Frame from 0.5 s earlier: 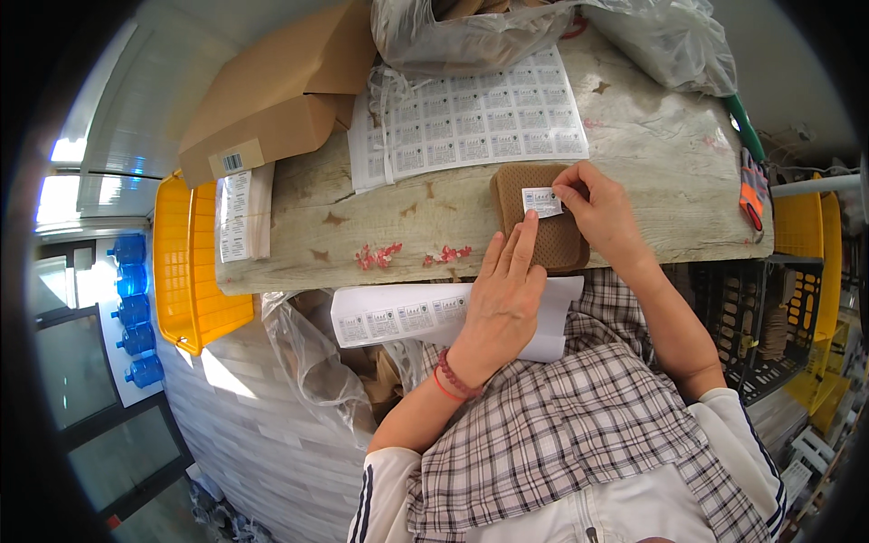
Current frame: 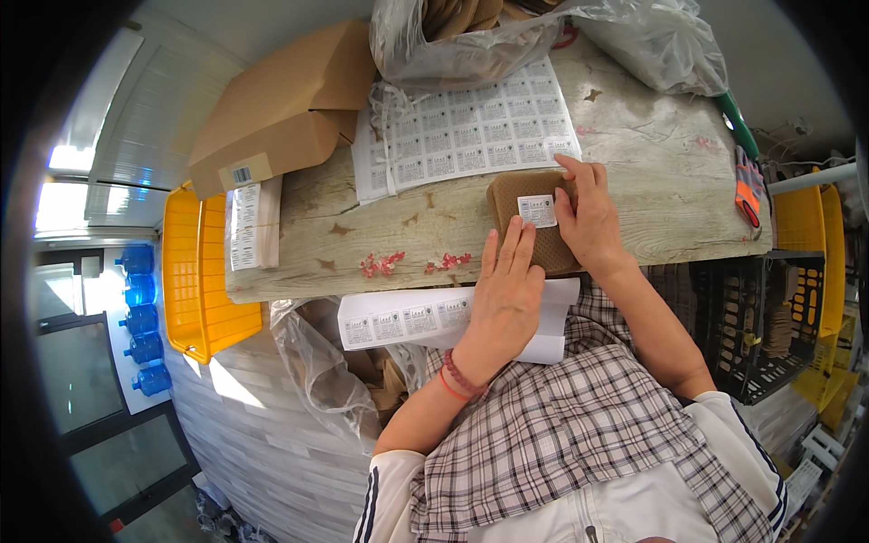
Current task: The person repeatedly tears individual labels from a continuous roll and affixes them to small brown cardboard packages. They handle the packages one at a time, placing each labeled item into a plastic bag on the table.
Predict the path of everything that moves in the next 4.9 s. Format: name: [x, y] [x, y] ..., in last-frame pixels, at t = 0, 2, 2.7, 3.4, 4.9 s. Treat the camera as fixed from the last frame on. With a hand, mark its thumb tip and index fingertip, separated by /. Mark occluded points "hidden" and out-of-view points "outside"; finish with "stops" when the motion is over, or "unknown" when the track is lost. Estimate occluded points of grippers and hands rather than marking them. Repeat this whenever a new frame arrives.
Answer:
white label backing strip: [456, 320] [471, 331] [462, 300] [462, 298] [475, 296]
brown rounded cardboard piece: [536, 223] [644, 203] stops
brown rounded cardboard piece: hidden [527, 221] [527, 221] [527, 221] [551, 210]
small white printed label: [536, 210] [647, 196] stops
small white printed label: hidden [530, 296] [537, 205] [540, 210] [549, 185]
left hand: [531, 280]/[530, 284] [498, 285]/[499, 278] [518, 278]/[523, 270] [519, 280]/[525, 271] [516, 261]/[515, 257]
right hand: [557, 191]/[557, 169] [556, 303]/[550, 302] [556, 192]/[556, 193] [559, 200]/[559, 199] [582, 171]/[582, 171]

